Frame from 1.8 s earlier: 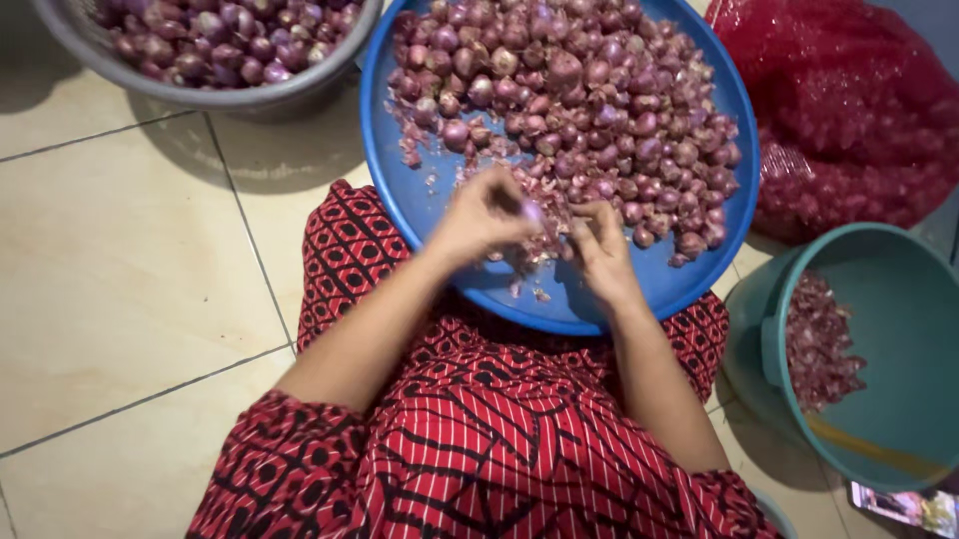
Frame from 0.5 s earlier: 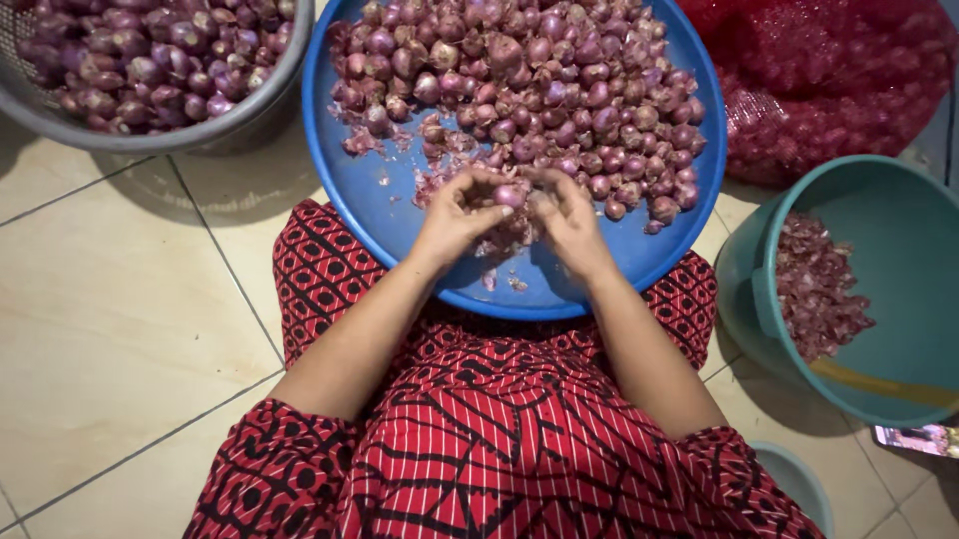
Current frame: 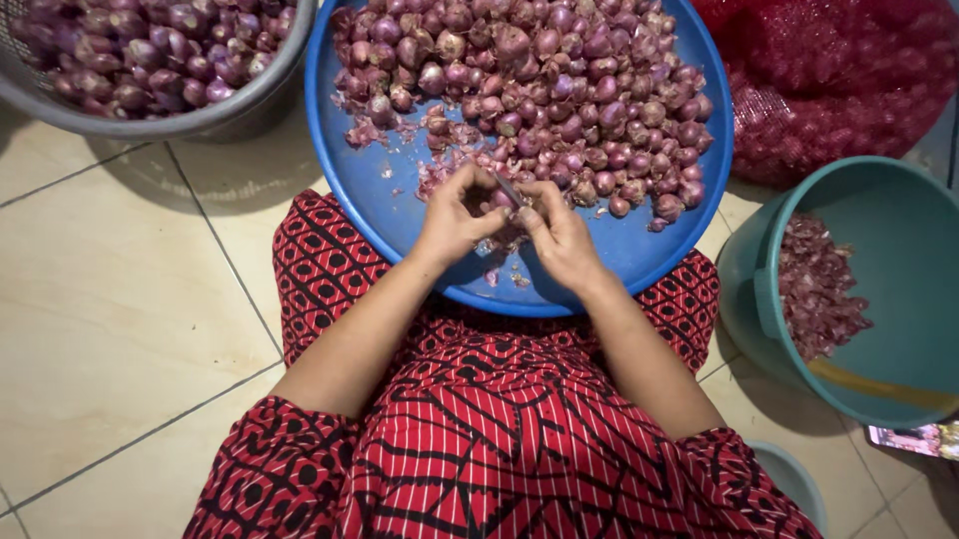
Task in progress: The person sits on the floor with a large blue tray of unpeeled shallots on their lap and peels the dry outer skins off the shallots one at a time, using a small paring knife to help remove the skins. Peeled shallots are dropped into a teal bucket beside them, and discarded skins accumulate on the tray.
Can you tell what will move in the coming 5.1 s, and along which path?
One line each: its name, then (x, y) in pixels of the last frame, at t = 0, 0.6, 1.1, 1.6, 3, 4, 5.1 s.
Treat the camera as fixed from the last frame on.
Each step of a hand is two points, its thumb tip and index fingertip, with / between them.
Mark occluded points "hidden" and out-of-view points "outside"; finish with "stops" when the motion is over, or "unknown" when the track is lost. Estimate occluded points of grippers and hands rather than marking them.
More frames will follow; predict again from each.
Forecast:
small paring knife: (511, 192) (534, 203) (537, 202) (520, 201) (522, 196) (530, 192) (533, 193)
round purple shallot: (501, 198) (517, 209) (504, 201) (501, 203) (501, 197) (504, 201) hidden
left hand: (503, 212)/(492, 191) (513, 215)/(510, 201) (494, 201)/(494, 185) (494, 205)/(492, 191) (497, 208)/(494, 186) (494, 206)/(495, 186) (437, 139)/(442, 122)
right hand: (524, 210)/(521, 190) (531, 212)/(532, 203) (543, 210)/(538, 186) (525, 219)/(517, 194) (534, 218)/(524, 187) (541, 211)/(533, 182) (545, 203)/(533, 189)

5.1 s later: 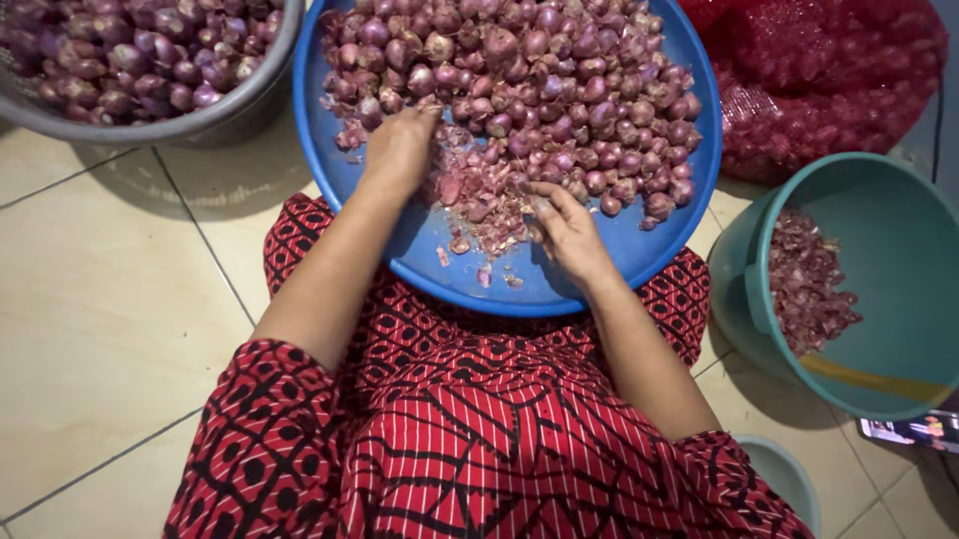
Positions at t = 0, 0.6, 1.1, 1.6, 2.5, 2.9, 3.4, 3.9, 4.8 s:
small paring knife: (526, 192) (539, 177) (505, 196) (515, 203) (573, 168) (580, 164) (530, 198) (549, 176) (500, 200)
reddish shallot: hidden hidden hidden hidden hidden hidden (506, 191) (496, 198) (492, 204)
left hand: (428, 137)/(433, 120) (502, 213)/(506, 206) (498, 202)/(500, 201) (511, 218)/(512, 218) (329, 62)/(289, 3) (489, 159)/(492, 151) (506, 179)/(510, 179) (502, 202)/(505, 195) (491, 208)/(482, 200)
right hand: (537, 202)/(525, 187) (520, 195)/(521, 195) (515, 212)/(515, 189) (524, 205)/(523, 196) (549, 195)/(552, 182) (559, 193)/(559, 184) (515, 206)/(527, 185) (528, 198)/(528, 187) (512, 211)/(510, 200)

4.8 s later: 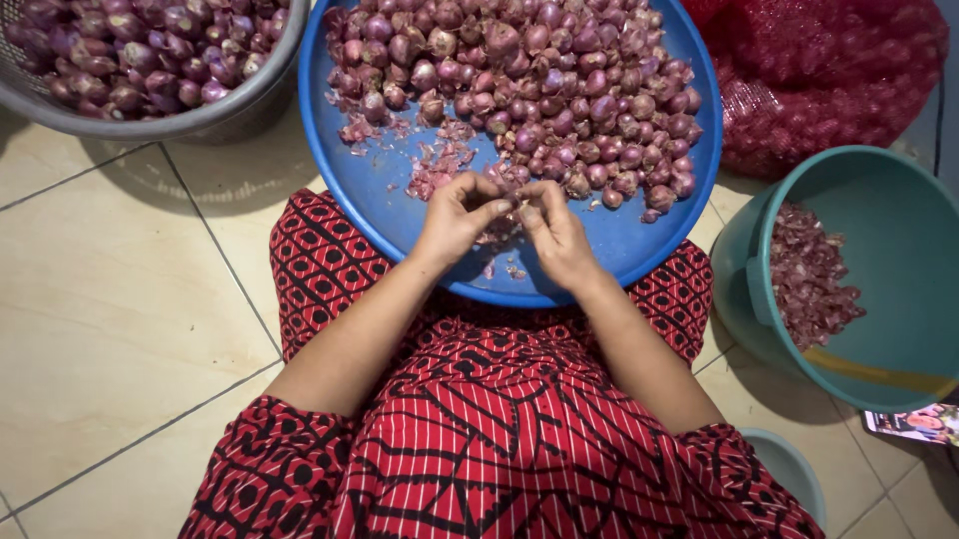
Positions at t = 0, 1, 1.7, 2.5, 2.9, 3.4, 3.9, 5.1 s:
small paring knife: (514, 198) (516, 171) (537, 173) (505, 188) (534, 184) (529, 175) (495, 189) (500, 167)
reddish shallot: (506, 202) (475, 193) (482, 200) (485, 207) (508, 200) (495, 199) (491, 200) (469, 154)
left hand: (504, 206)/(496, 199) (482, 191)/(483, 192) (497, 204)/(486, 186) (481, 192)/(485, 193) (484, 186)/(487, 172) (492, 195)/(494, 195) (492, 201)/(488, 199) (462, 156)/(464, 137)
right hand: (526, 208)/(523, 198) (521, 193)/(526, 174) (510, 186)/(513, 183) (520, 208)/(512, 192) (508, 212)/(515, 185) (517, 200)/(512, 187) (514, 210)/(507, 189) (513, 187)/(503, 159)

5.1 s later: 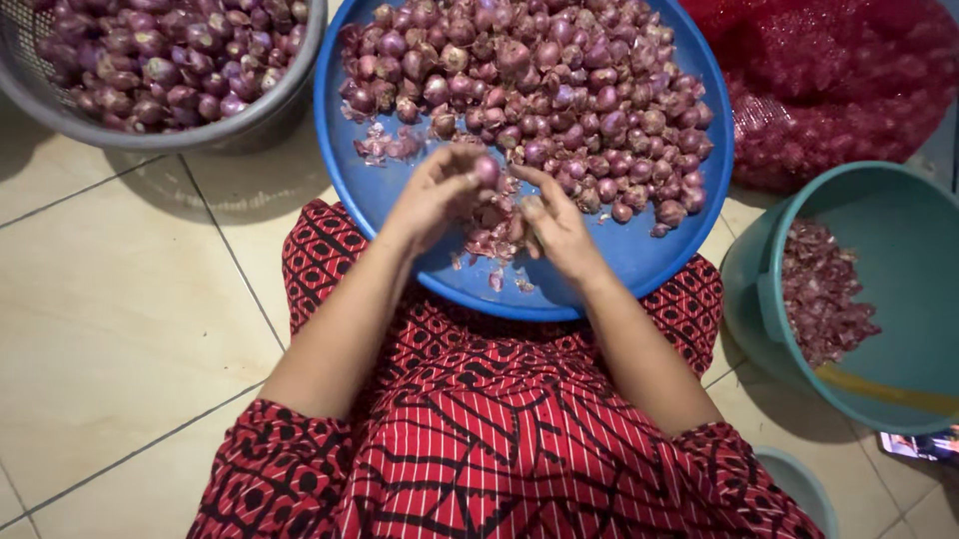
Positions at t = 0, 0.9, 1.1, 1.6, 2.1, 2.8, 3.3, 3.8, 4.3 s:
small paring knife: (515, 183) (508, 194) (511, 196) (538, 194) (522, 184) (524, 184) (519, 187) (518, 187) (531, 185)
left hand: (479, 172)/(481, 154) (497, 203)/(493, 193) (502, 207)/(496, 196) (502, 207)/(501, 186) (497, 212)/(494, 184) (496, 207)/(491, 179) (495, 208)/(492, 181) (492, 203)/(492, 183) (494, 209)/(489, 175)
right hand: (528, 203)/(518, 176) (518, 211)/(516, 199) (519, 211)/(518, 203) (543, 197)/(534, 189) (535, 211)/(524, 188) (536, 209)/(525, 181) (534, 215)/(524, 189) (534, 215)/(523, 188) (545, 213)/(532, 180)

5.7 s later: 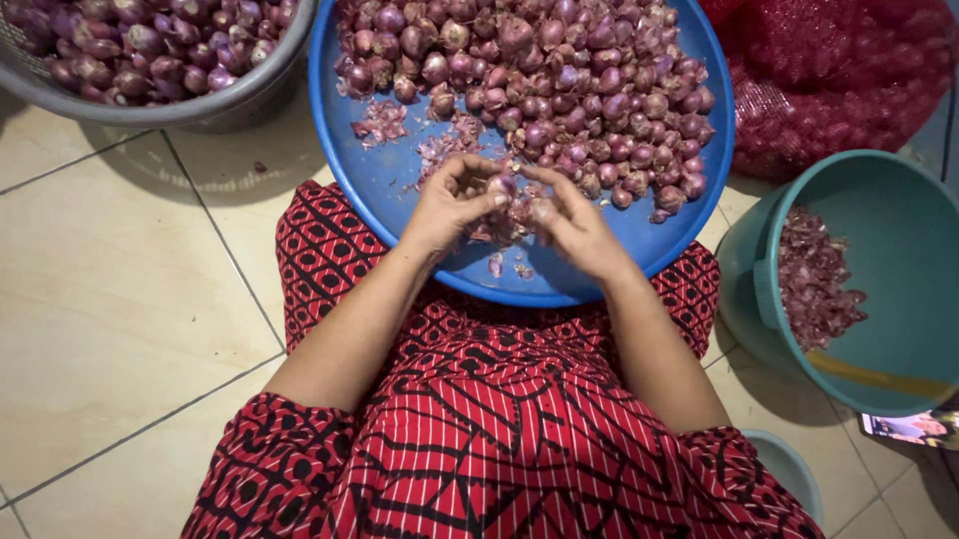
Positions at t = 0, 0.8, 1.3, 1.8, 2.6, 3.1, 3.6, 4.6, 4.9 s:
small paring knife: (520, 175) (521, 176) (513, 178) (511, 181) (560, 166) (557, 166) (561, 163) (575, 174) (573, 171)
left hand: (500, 197)/(495, 169) (488, 183)/(486, 172) (490, 186)/(485, 167) (500, 198)/(489, 174) (459, 86)/(451, 76) (524, 196)/(516, 178) (514, 194)/(510, 186) (523, 199)/(523, 187) (524, 198)/(520, 184)
right hand: (539, 206)/(529, 174) (539, 207)/(528, 173) (533, 209)/(523, 176) (531, 206)/(520, 173) (558, 183)/(548, 165) (536, 183)/(532, 172) (546, 180)/(538, 179) (546, 197)/(546, 181) (547, 188)/(547, 176)

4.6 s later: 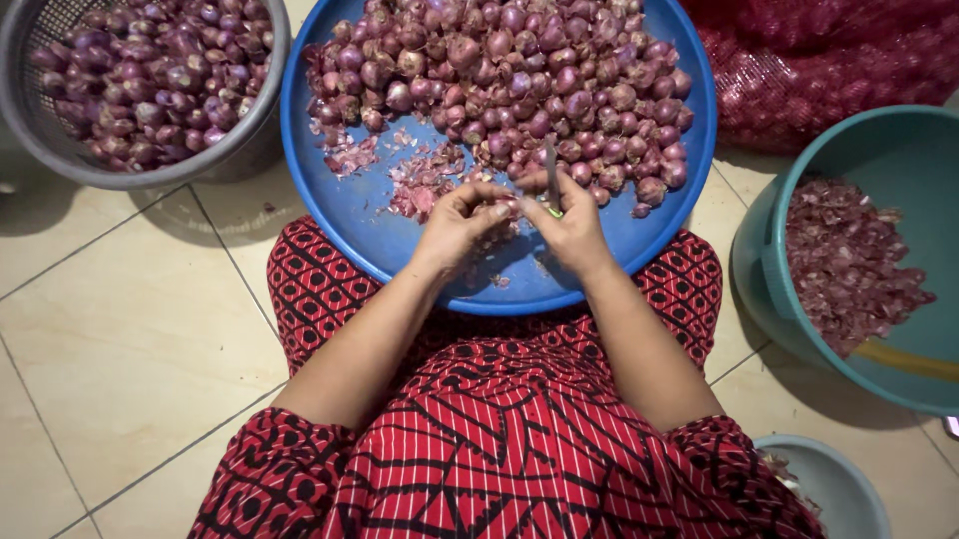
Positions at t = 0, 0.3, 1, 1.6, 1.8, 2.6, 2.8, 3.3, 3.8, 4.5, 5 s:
small paring knife: (551, 175) (553, 171) (510, 193) (505, 184) (533, 178) (553, 166) (513, 172) (498, 195) (509, 179) (495, 189) (494, 193)
pinkish shallot: hidden hidden hidden hidden hidden hidden (468, 176) (492, 200) (502, 201) (489, 200) (490, 204)
left hand: (504, 206)/(506, 195) (504, 206)/(500, 192) (499, 207)/(492, 192) (510, 219)/(507, 205) (513, 215)/(503, 189) (339, 120)/(328, 105) (461, 182)/(456, 163) (488, 207)/(484, 193) (498, 208)/(493, 189) (484, 204)/(478, 186) (489, 208)/(480, 190)
right hand: (524, 203)/(523, 186) (528, 192)/(528, 180) (524, 205)/(519, 192) (526, 202)/(522, 196) (538, 190)/(529, 188) (540, 177)/(533, 176) (535, 191)/(521, 169) (515, 209)/(507, 185) (528, 201)/(521, 183) (516, 213)/(505, 188) (515, 212)/(503, 188)

